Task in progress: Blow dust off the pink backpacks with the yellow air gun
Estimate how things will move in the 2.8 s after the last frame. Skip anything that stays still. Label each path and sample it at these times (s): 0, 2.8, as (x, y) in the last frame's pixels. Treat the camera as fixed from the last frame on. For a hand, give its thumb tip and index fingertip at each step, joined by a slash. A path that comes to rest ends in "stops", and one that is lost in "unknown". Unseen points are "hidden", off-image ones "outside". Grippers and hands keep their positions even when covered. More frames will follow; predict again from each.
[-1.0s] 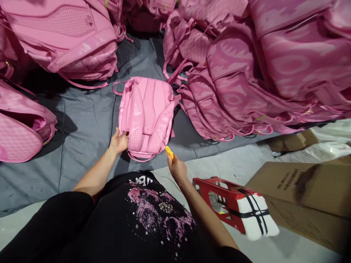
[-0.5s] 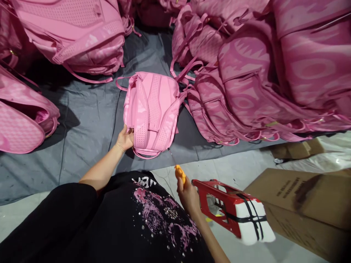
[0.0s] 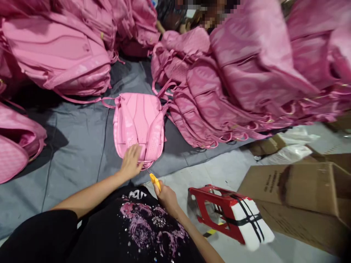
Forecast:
pink backpack: (139, 128) (140, 140)
left hand: (138, 157)/(138, 144) (134, 126)/(129, 135)

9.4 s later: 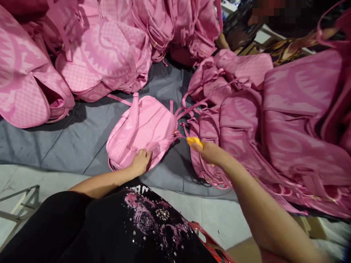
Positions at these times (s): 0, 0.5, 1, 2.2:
yellow air gun: (194, 143) (199, 156) (180, 169) (157, 169)
pink backpack: (141, 134) (144, 134) (147, 131) (148, 127)
left hand: (146, 161)/(151, 150) (147, 156)/(149, 150) (143, 143)/(141, 135) (122, 128)/(130, 133)
right hand: (188, 146)/(191, 152) (196, 156)/(195, 163) (177, 171)/(178, 173) (153, 172)/(157, 174)

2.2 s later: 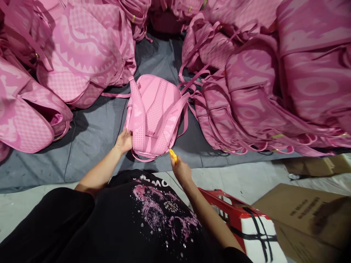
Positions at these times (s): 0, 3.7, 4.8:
pink backpack: (153, 117) (151, 128) (157, 121)
left hand: (127, 126)/(137, 128) (163, 123)/(153, 132) (170, 120)/(157, 125)

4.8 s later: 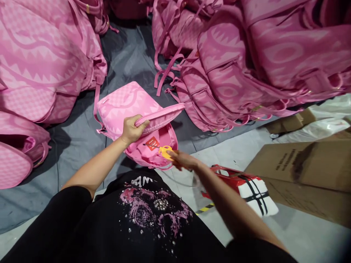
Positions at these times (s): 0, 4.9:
yellow air gun: (166, 152) (166, 140)
pink backpack: (137, 124) (156, 99)
right hand: (165, 150)/(169, 159) (163, 142)/(161, 146)

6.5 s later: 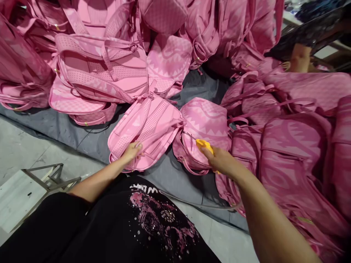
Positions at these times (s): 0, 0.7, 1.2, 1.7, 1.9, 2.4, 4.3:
yellow air gun: (205, 147) (183, 165) (168, 172) (156, 177) (157, 180) (133, 189) (146, 192)
pink backpack: (146, 134) (150, 133) (148, 131) (147, 131) (148, 131) (149, 130) (139, 144)
left hand: (143, 147)/(146, 146) (117, 135)/(120, 137) (124, 132)/(128, 138) (125, 129)/(132, 136) (127, 128)/(133, 136) (131, 128)/(136, 136) (138, 129)/(144, 127)
right hand: (194, 150)/(195, 159) (180, 165)/(178, 164) unknown

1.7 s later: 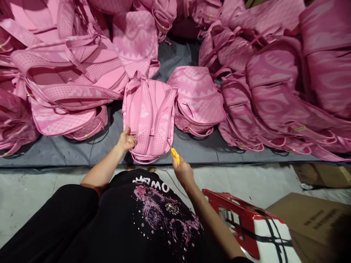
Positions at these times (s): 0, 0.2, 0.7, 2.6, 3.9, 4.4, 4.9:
yellow air gun: (175, 156) (178, 158) (161, 176) (175, 170) (177, 143) (178, 176) (169, 151)
pink backpack: (149, 119) (150, 119) (150, 118) (151, 131) (147, 130) (146, 131) (152, 122)
left hand: (128, 127)/(137, 130) (129, 126)/(138, 129) (133, 124)/(141, 128) (145, 118)/(150, 114) (156, 117)/(152, 121) (150, 113)/(146, 119) (162, 110)/(160, 113)
right hand: (173, 159)/(175, 161) (174, 159)/(175, 161) (163, 182)/(165, 184) (172, 171)/(169, 172) (171, 147)/(177, 147) (178, 174)/(182, 182) (171, 148)/(163, 155)

